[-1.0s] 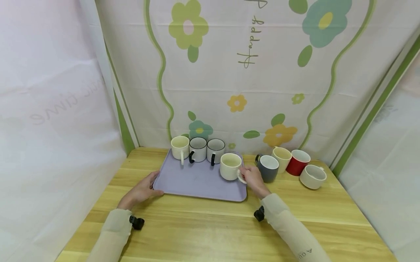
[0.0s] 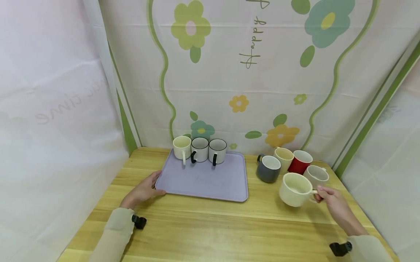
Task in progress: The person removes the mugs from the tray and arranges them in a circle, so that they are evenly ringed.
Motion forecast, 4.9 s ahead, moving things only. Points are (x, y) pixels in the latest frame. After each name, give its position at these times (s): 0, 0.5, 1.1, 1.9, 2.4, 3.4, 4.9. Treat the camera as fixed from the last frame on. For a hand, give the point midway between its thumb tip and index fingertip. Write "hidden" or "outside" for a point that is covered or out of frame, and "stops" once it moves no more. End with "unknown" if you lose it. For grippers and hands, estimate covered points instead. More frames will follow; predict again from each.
cream mug with loop handle: (295, 189) (320, 193) (318, 193) (321, 191) stops
white mug with black rim and handle: (217, 150) (217, 150) (217, 150) (217, 150) (217, 150) (218, 149) (264, 188)
right hand: (318, 194) (343, 201) (341, 200) (340, 182) (275, 162) (211, 161) (277, 197)

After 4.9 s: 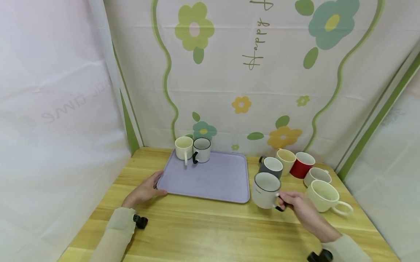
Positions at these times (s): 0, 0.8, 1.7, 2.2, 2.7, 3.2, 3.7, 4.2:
white mug with black rim and handle: (266, 190) (315, 210) stops
right hand: (279, 199) (332, 225) (328, 224) (335, 208) (272, 185) (213, 167) (197, 162) (194, 160)

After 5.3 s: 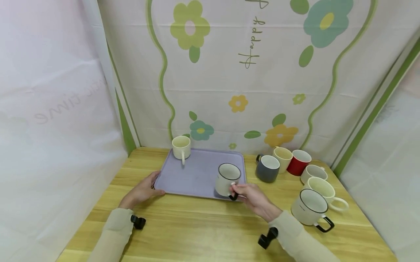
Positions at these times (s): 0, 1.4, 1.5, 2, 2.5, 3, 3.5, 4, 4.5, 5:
white mug with black rim and handle: (228, 179) (268, 182) stops
cream mug with loop handle: (181, 147) (181, 147) (181, 147) (181, 147) (181, 147) (181, 147) (181, 147) (183, 149) (181, 153) (182, 168)
right hand: (229, 190) (254, 187) (254, 187) (247, 186) (237, 196) (195, 175) (181, 165) (176, 166) (175, 165) (184, 177)

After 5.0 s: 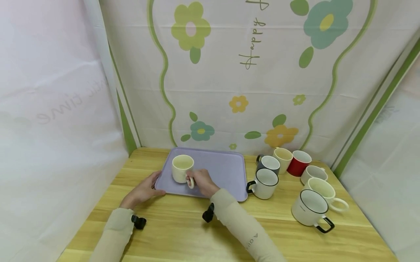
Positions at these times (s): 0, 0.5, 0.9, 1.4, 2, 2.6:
cream mug with loop handle: (182, 168) (205, 181) (245, 194) (281, 204) (285, 202) (285, 200)
right hand: (184, 177) (212, 196) (256, 214) (289, 225) (291, 220) (291, 217)

